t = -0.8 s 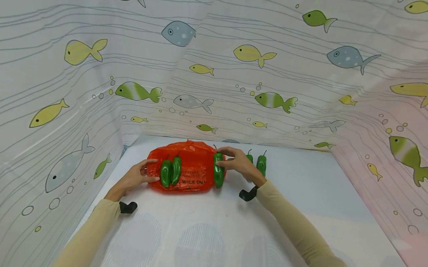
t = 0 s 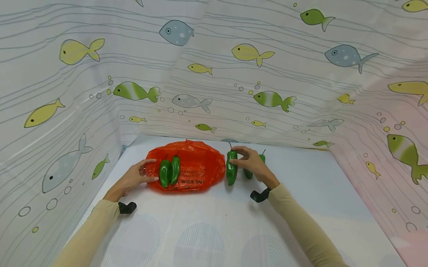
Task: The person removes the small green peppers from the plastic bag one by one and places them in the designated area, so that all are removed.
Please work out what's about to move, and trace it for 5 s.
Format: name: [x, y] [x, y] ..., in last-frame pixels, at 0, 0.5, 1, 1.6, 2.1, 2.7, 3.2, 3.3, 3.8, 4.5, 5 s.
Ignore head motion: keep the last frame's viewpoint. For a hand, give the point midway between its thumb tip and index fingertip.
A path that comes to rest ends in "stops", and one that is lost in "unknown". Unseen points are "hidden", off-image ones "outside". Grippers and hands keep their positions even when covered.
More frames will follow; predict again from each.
small green pepper: [231, 168] [240, 168] [249, 168] [261, 168] [268, 168] [272, 168] stops
right hand: [227, 156] [238, 156] [247, 155] [258, 156] [265, 156] [269, 156] [271, 158] [271, 158] [273, 157] [268, 149] [250, 148]

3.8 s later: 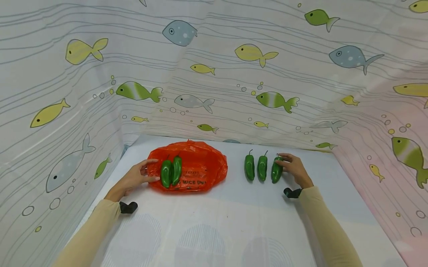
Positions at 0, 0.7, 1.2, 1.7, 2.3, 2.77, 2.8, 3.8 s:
right hand: [275, 158] [271, 150] [252, 149] [232, 150] [210, 156] [195, 158] [194, 158] [175, 158]

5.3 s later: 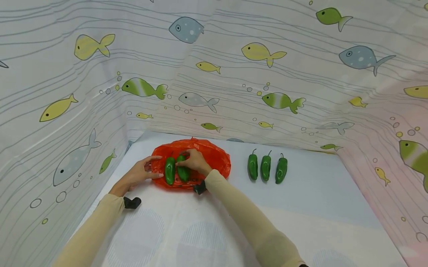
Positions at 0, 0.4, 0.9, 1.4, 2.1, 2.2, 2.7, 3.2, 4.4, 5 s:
small green pepper: [183, 169] [182, 169] [183, 169] [183, 171] [188, 173] [188, 173] [197, 169] [209, 163] [237, 160] [252, 161]
right hand: [173, 160] [173, 160] [175, 160] [175, 161] [179, 163] [180, 163] [190, 157] [203, 152] [231, 150] [248, 150]

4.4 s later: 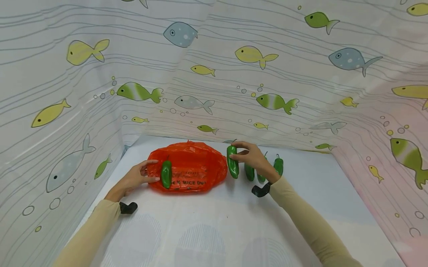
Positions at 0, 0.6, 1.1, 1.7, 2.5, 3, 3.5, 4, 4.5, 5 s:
small green pepper: [233, 162] [248, 162] [260, 163] [271, 166] [281, 169] [287, 171] stops
right hand: [227, 152] [244, 151] [256, 153] [269, 155] [280, 159] [285, 160] [286, 163] [284, 164] [283, 163] [284, 160]

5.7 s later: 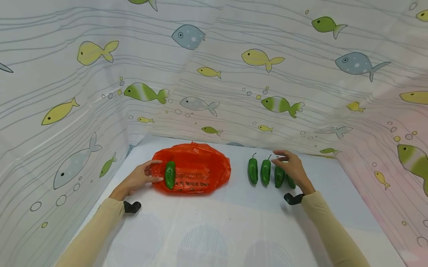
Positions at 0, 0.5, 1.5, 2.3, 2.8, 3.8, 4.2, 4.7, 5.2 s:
right hand: [270, 156] [253, 152] [214, 156] [188, 164] [175, 167] [166, 168] [165, 167] [164, 170] [163, 173]

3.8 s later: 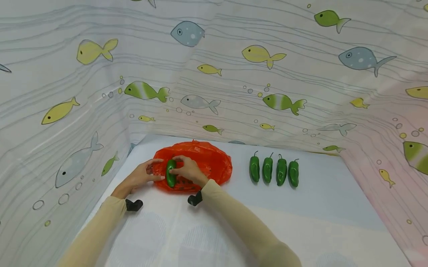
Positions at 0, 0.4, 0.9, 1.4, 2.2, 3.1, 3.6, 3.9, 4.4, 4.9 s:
small green pepper: [171, 174] [171, 174] [171, 176] [172, 179] [178, 174] [183, 175] [189, 173] [192, 171] [198, 169] [206, 168]
right hand: [166, 166] [166, 166] [165, 169] [164, 172] [169, 164] [174, 165] [180, 162] [184, 161] [191, 159] [199, 158]

